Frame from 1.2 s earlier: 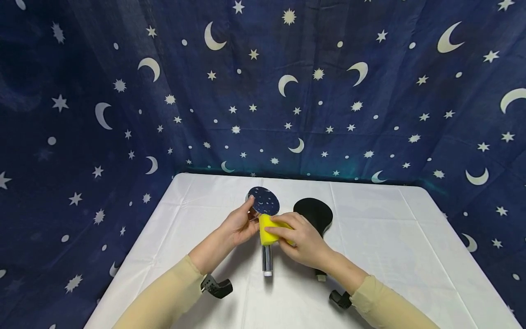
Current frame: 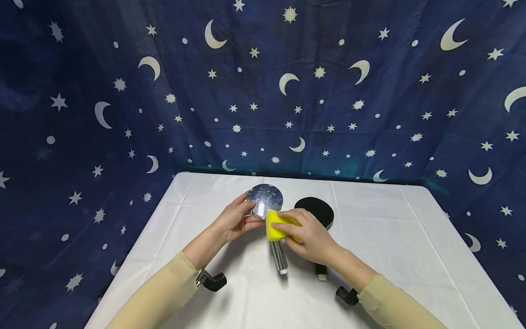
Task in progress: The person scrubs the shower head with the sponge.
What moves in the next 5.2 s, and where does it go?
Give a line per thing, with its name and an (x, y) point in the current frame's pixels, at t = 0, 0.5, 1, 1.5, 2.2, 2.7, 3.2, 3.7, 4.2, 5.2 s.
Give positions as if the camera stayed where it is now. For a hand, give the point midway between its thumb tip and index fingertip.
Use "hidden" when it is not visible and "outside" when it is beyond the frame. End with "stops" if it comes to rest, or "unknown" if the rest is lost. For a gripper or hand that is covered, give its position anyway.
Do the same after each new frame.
chrome shower head: (266, 211) (265, 219) (265, 211) (262, 216) (266, 216) (266, 216) (269, 206) (274, 226) (268, 224) (266, 214)
yellow sponge: (278, 226) (278, 260) (277, 221) (275, 257) (278, 225) (277, 257) (272, 223) (284, 205) (264, 255) (275, 240)
right hand: (280, 233) (283, 266) (281, 227) (282, 260) (283, 229) (281, 257) (273, 228) (288, 208) (269, 263) (281, 243)

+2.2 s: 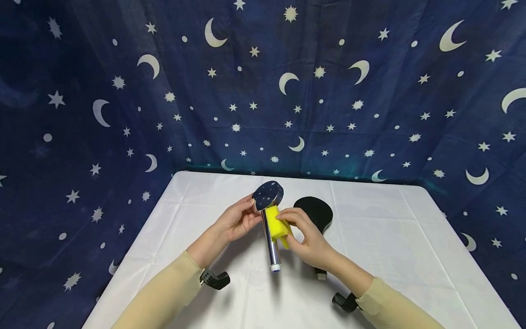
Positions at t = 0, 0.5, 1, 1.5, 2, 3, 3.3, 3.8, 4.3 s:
chrome shower head: (265, 216) (265, 215) (268, 205) (274, 225) (268, 223) (265, 214) (269, 219) (265, 210) (269, 216)
yellow sponge: (278, 224) (277, 256) (272, 223) (284, 204) (264, 254) (274, 239) (280, 218) (281, 239) (283, 227)
left hand: (259, 197) (252, 194) (256, 195) (262, 200) (256, 197) (251, 194) (255, 196) (252, 189) (257, 195)
right hand: (282, 229) (281, 257) (273, 227) (288, 208) (269, 262) (281, 243) (284, 221) (288, 240) (288, 230)

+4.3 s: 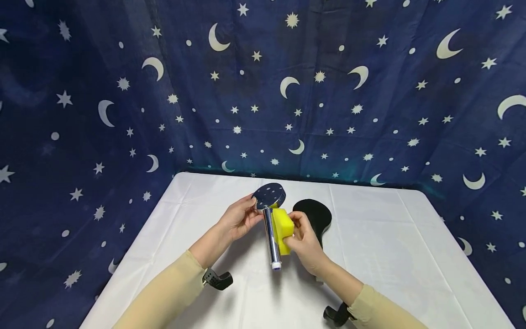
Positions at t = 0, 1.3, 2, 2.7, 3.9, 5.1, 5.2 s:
chrome shower head: (269, 218) (265, 222) (263, 218) (265, 211) (248, 211) (251, 225) (251, 225)
yellow sponge: (283, 228) (258, 269) (265, 248) (279, 212) (309, 230) (343, 224) (346, 227)
left hand: (258, 197) (259, 198) (252, 194) (254, 193) (236, 192) (242, 202) (242, 202)
right hand: (288, 231) (267, 273) (271, 253) (284, 213) (318, 225) (351, 217) (352, 219)

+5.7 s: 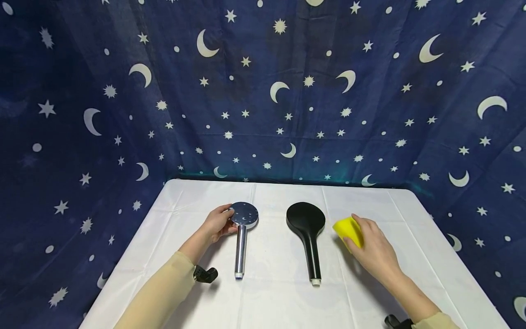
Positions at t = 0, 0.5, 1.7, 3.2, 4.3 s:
left hand: (233, 209) (232, 210) (266, 212) (310, 244) (311, 239)
right hand: (353, 228) (347, 235) (359, 234) stops

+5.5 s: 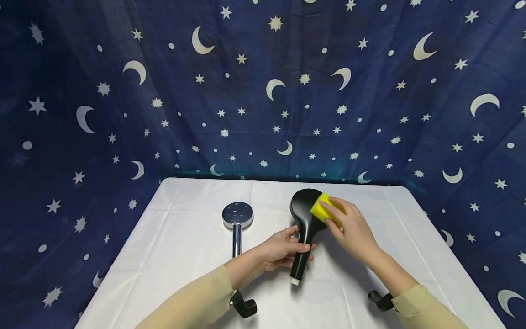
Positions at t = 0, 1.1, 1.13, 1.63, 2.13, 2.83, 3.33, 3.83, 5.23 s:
black shower head: (306, 227) (305, 234) (305, 235) (302, 230) (305, 228) (309, 230) (305, 226) (294, 226) (293, 228)
yellow sponge: (324, 208) (299, 207) (298, 207) (298, 202) (301, 196) (304, 187) (325, 191) (288, 204) (299, 213)
left hand: (312, 237) (313, 238) (313, 238) (310, 238) (311, 239) (311, 242) (306, 235) (302, 229) (299, 227)
right hand: (326, 212) (301, 211) stops

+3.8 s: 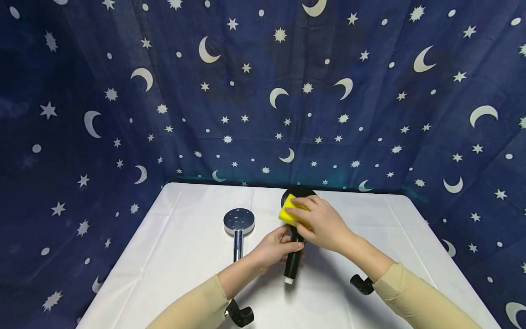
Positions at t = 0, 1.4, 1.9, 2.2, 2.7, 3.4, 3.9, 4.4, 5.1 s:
black shower head: (296, 232) (295, 234) (297, 226) (297, 226) (291, 223) (294, 222) (292, 222) (295, 224) (303, 225)
yellow sponge: (290, 210) (301, 220) (307, 207) (307, 206) (305, 219) (309, 210) (308, 209) (325, 196) (325, 186)
left hand: (304, 235) (301, 233) (302, 233) (302, 233) (297, 230) (299, 226) (296, 225) (299, 235) (301, 239)
right hand: (294, 214) (304, 224) (309, 214) (312, 213) (308, 225) (312, 218) (314, 215) (329, 192) (330, 185)

